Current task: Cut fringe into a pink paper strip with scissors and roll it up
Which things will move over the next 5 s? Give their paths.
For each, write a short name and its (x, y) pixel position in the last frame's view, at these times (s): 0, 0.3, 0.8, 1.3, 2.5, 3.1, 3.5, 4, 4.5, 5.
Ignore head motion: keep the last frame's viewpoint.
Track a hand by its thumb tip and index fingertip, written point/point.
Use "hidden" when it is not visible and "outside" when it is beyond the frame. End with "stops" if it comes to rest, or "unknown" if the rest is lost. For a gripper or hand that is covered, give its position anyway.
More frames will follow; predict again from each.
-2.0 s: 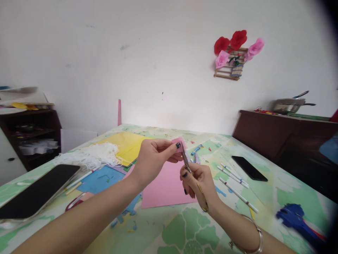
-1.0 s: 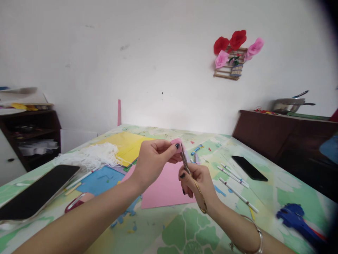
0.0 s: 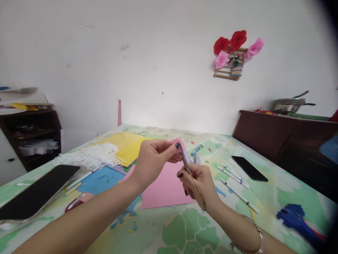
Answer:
gold-handled scissors: (189, 171) (189, 171) (189, 172) (189, 173) (201, 185) (200, 186) (198, 187) (190, 202) stops
pink fringed paper strip: (178, 144) (178, 144) (178, 144) (174, 141) (177, 191) (173, 191) (171, 191) (163, 182) (165, 188) (165, 188)
left hand: (181, 144)/(183, 150) (181, 145)/(183, 150) (182, 144)/(183, 150) (176, 138)/(178, 144) (182, 184)/(179, 183) (180, 184)/(181, 187) (177, 184)/(178, 188) (168, 172)/(168, 177) (171, 177)/(172, 182) (171, 177)/(172, 183)
right hand: (175, 171)/(182, 181) (174, 171)/(182, 182) (175, 170)/(182, 182) (178, 172)/(182, 182) (186, 185)/(187, 184) (185, 189)/(188, 183) (185, 187)/(187, 186) (177, 204)/(183, 211) (176, 208)/(184, 213) (175, 208)/(184, 215)

